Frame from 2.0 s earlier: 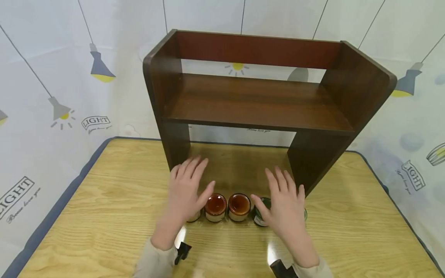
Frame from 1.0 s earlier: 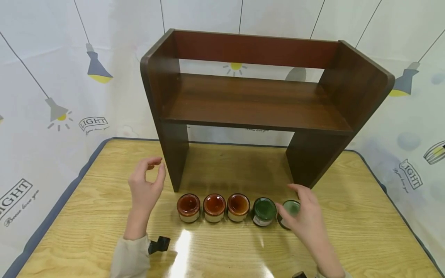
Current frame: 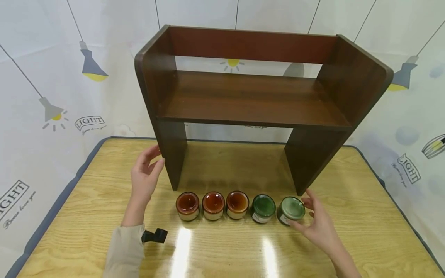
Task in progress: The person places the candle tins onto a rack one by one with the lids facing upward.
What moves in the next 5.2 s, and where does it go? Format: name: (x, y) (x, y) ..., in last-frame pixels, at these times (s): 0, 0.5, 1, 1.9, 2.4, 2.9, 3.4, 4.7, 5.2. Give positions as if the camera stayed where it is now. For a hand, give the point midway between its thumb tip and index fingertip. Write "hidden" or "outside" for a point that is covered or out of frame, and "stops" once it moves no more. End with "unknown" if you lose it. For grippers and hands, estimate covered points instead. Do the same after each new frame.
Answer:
light green candle jar with black lid: (291, 211) (291, 211) (291, 211) (291, 210) (292, 211) (295, 207) (295, 205) (293, 189) (286, 180)
right hand: (294, 202) (290, 209) (289, 209) (286, 209) (287, 209) (291, 206) (291, 203) (288, 188) (280, 180)

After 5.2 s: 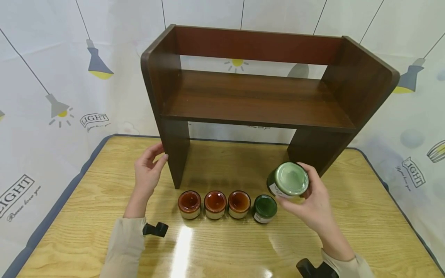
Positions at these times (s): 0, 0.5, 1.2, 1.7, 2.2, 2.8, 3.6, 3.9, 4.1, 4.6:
light green candle jar with black lid: (289, 181) (275, 173) (262, 162) (249, 150) (239, 132) (228, 107) (215, 81) (213, 76) (211, 78) (208, 76)
right hand: (283, 181) (270, 174) (257, 162) (245, 152) (234, 135) (227, 112) (218, 88) (217, 80) (217, 78) (206, 70)

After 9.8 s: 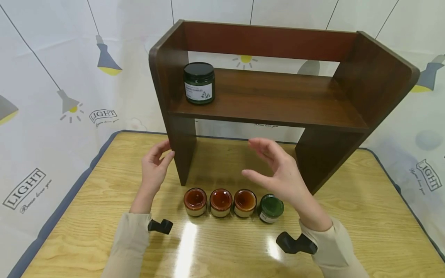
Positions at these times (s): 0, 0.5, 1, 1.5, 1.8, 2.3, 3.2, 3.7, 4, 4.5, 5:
dark green candle jar with black lid: (270, 208) (270, 208) (270, 208) (270, 208) (270, 208) (270, 208) (271, 208) (272, 208) (271, 207) (273, 207) (280, 202)
right hand: (247, 158) (252, 173) (259, 186) (269, 194) (276, 196) (276, 197) (267, 206) (267, 206) (266, 207) (269, 206) (275, 202)

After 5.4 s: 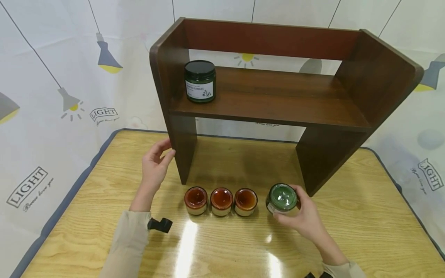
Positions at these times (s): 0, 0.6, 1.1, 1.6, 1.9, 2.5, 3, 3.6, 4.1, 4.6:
dark green candle jar with black lid: (282, 199) (287, 189) (287, 179) (282, 171) (280, 164) (277, 152) (277, 140) (273, 124) (269, 108) (263, 90)
right hand: (277, 198) (282, 189) (281, 180) (275, 173) (274, 166) (271, 154) (269, 143) (265, 130) (262, 113) (261, 96)

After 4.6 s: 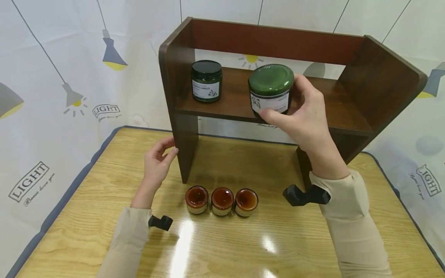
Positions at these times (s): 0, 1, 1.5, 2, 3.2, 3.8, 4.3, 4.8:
dark green candle jar with black lid: (270, 91) (266, 83) (260, 83) (249, 85) (244, 83) stops
right hand: (267, 98) (269, 81) (258, 77) (249, 79) (245, 79) (253, 78) (261, 86) (264, 99)

